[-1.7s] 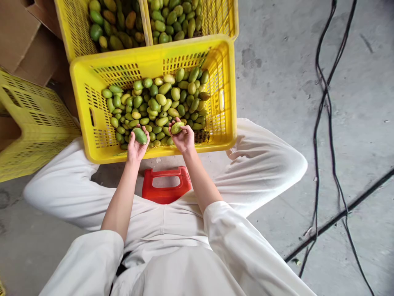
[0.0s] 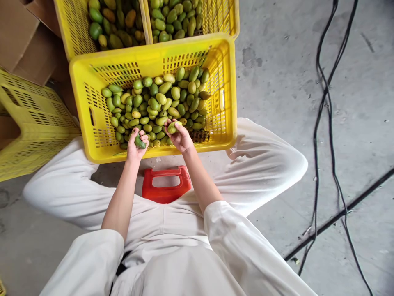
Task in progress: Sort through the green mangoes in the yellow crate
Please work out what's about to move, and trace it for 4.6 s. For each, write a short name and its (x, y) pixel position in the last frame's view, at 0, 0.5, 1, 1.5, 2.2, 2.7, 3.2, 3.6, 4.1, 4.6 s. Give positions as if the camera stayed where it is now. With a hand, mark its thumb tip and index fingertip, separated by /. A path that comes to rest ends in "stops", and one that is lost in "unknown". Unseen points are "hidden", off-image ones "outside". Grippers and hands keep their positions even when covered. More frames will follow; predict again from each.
dark green mango: (140, 142) (141, 136) (139, 141) (149, 139) (149, 138) (148, 138) hidden hidden hidden hidden
small olive-green mango: (172, 127) (175, 127) (177, 130) (182, 133) (169, 2) hidden hidden hidden hidden hidden
left hand: (139, 127)/(137, 132) (139, 130)/(140, 129) (135, 125)/(138, 130) (155, 138)/(148, 130) (152, 138)/(147, 132) (150, 138)/(145, 133) unknown
right hand: (175, 120)/(176, 121) (177, 118)/(177, 120) (177, 119)/(179, 121) (184, 124)/(183, 128) (178, 27)/(179, 25) (175, 137)/(174, 132) (178, 133)/(178, 139) (178, 134)/(178, 141) (176, 136)/(175, 140) (137, 102)/(132, 100)

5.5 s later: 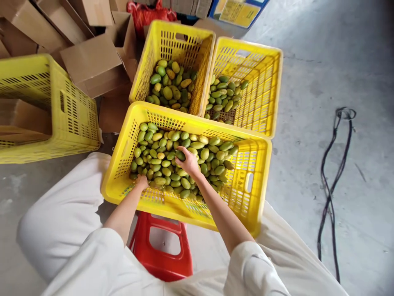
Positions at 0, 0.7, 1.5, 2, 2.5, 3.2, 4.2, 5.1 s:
pale yellow-green mango: hidden (164, 187) (162, 183) (155, 182) (153, 185) (158, 183) (163, 191) (154, 185)
green oval mango: (180, 155) (197, 192) (205, 197) (206, 196) (200, 197) (204, 198) (205, 195) (200, 197)
left hand: (151, 180)/(145, 176) (172, 193)/(166, 178) (160, 180)/(158, 179) (149, 174)/(157, 175) (145, 173)/(157, 183) (153, 174)/(160, 181) (162, 185)/(162, 183) (152, 176)/(159, 179)
right hand: (176, 157)/(176, 149) (207, 189)/(196, 183) (212, 188)/(206, 189) (213, 189)/(207, 191) (208, 188)/(206, 191) (213, 189)/(209, 192) (209, 189)/(205, 192) (209, 188)/(203, 189)

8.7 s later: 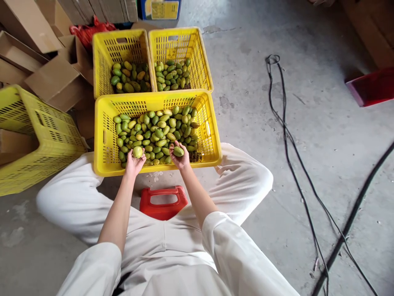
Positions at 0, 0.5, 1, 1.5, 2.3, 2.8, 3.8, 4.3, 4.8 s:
green oval mango: (178, 151) (179, 151) (174, 146) (179, 147) (181, 148) (180, 147) (174, 134) (172, 138) (175, 141)
right hand: (179, 142)/(178, 143) (181, 144)/(177, 142) (177, 143)/(176, 140) (183, 140)/(177, 143) (185, 139)/(177, 142) (186, 140)/(177, 141) (176, 143)/(176, 142) (167, 145)/(168, 138) unknown

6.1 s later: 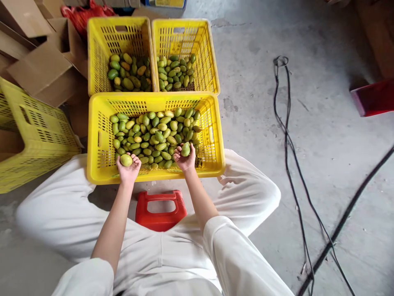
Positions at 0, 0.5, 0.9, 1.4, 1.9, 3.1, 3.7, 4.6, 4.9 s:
pale yellow-green mango: (126, 160) (129, 159) (130, 159) (133, 159) (133, 160) hidden (131, 160) (134, 158) (132, 157)
left hand: (119, 154)/(128, 155) (124, 153)/(130, 153) stops
right hand: (190, 142)/(184, 145) (183, 144)/(181, 146) (181, 144)/(180, 148) (180, 145)/(181, 147) (185, 143)/(183, 144) (184, 144)/(183, 147) (189, 145)/(185, 149) (186, 141)/(181, 146) (191, 145)/(184, 146)

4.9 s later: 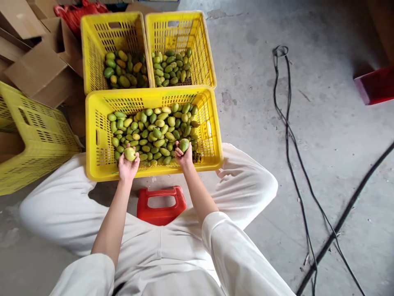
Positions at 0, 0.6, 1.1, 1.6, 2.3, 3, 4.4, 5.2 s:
pale yellow-green mango: (130, 154) (126, 162) (133, 154) (130, 154) (125, 157) (133, 154) (129, 154) (133, 155)
green oval mango: (183, 145) (180, 144) (182, 148) (182, 146) (180, 147) (183, 148) (175, 143) (176, 143)
left hand: (123, 150)/(127, 147) (120, 151)/(121, 154) (128, 151)/(134, 148) (124, 150)/(129, 148) (120, 152)/(126, 150) (127, 149)/(131, 148) stops
right hand: (189, 140)/(181, 142) (184, 138)/(183, 138) (184, 139)/(183, 140) (184, 140)/(181, 140) (183, 137)/(182, 141) (187, 139)/(179, 142) (182, 138)/(180, 139) (180, 137)/(179, 135)

